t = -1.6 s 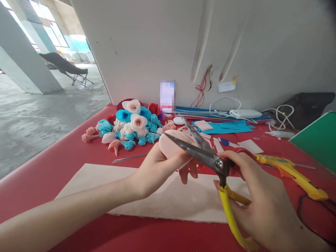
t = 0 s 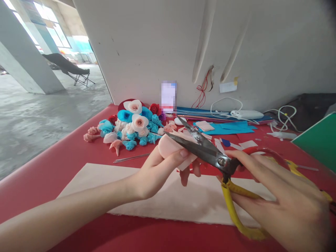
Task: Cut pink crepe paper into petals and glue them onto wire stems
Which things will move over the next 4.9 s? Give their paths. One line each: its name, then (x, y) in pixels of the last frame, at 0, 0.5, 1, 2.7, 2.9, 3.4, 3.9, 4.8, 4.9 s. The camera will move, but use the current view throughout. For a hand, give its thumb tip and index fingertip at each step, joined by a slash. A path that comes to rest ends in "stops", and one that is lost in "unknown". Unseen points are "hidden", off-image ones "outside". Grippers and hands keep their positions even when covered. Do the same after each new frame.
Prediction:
scissors with red and yellow handles: (224, 164) (223, 165) (223, 163) hidden (220, 156) (213, 159) (207, 169) (218, 160) (219, 161)
folded pink crepe paper petal stack: (175, 149) (175, 149) (175, 149) (206, 189) (206, 191) (179, 141) (174, 139) (202, 187) (200, 186)
left hand: (195, 149)/(204, 164) (192, 148)/(206, 163) (191, 148)/(204, 166) (204, 185)/(200, 197) (204, 193)/(194, 212) (177, 144)/(174, 157) (173, 143)/(171, 154) (188, 171)/(188, 172) (190, 167)/(189, 166)
right hand: (230, 175)/(229, 153) (234, 176)/(229, 157) (237, 176)/(230, 157) unknown

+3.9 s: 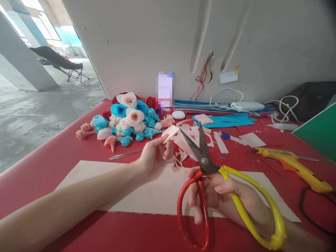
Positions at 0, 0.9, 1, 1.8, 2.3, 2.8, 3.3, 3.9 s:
scissors with red and yellow handles: (206, 164) (218, 154) (219, 155) (223, 151) (205, 167) (206, 168) stops
folded pink crepe paper petal stack: (171, 134) (200, 182) (198, 181) (183, 138) (169, 132) (174, 136) (180, 144) (180, 143)
left hand: (170, 138)/(168, 149) (186, 167)/(186, 167) (188, 162)/(187, 161) (186, 147)/(181, 168) (170, 136)/(162, 148) (177, 143)/(167, 157) (185, 152)/(173, 168) (183, 151)/(169, 165)
right hand: (218, 187)/(198, 182) (207, 173)/(205, 165) (207, 174)/(206, 166) (216, 161)/(206, 159) (208, 169)/(193, 181) (208, 170)/(195, 184) (208, 181)/(194, 185) (204, 180)/(197, 191)

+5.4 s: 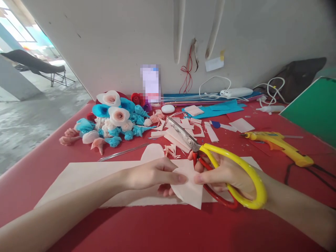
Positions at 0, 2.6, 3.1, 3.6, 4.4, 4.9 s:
scissors with red and yellow handles: (195, 147) hidden hidden (197, 181) (198, 181) (196, 183)
folded pink crepe paper petal stack: (188, 182) (155, 142) (156, 145) (161, 150) (162, 153) (167, 159)
left hand: (188, 180)/(172, 195) (152, 144)/(145, 159) (152, 146)/(146, 168) (155, 151)/(150, 177) (157, 154)/(150, 180) (163, 160)/(157, 186)

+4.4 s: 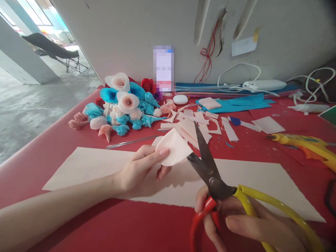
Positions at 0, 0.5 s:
folded pink crepe paper petal stack: (174, 148) (180, 156)
left hand: (168, 149)/(159, 178) (176, 156)/(166, 186)
right hand: (221, 217)/(211, 234) (223, 232)/(197, 227)

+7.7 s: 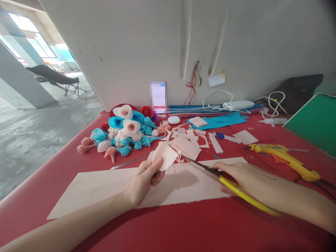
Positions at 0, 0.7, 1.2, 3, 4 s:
scissors with red and yellow handles: (218, 174) (212, 185) stops
folded pink crepe paper petal stack: (165, 155) (193, 224) (194, 226) (186, 186) (190, 192)
bunch of thin pink paper trimmings: (178, 158) (178, 158) (176, 157) (192, 126) (192, 132)
left hand: (163, 157)/(155, 176) (183, 222)/(173, 230) (184, 224)/(171, 233) (184, 184)/(175, 207) (180, 187)/(181, 188)
right hand: (221, 184)/(218, 182) (200, 164)/(184, 166) (176, 161)/(174, 157) (190, 126)/(191, 120) (184, 195)/(187, 194)

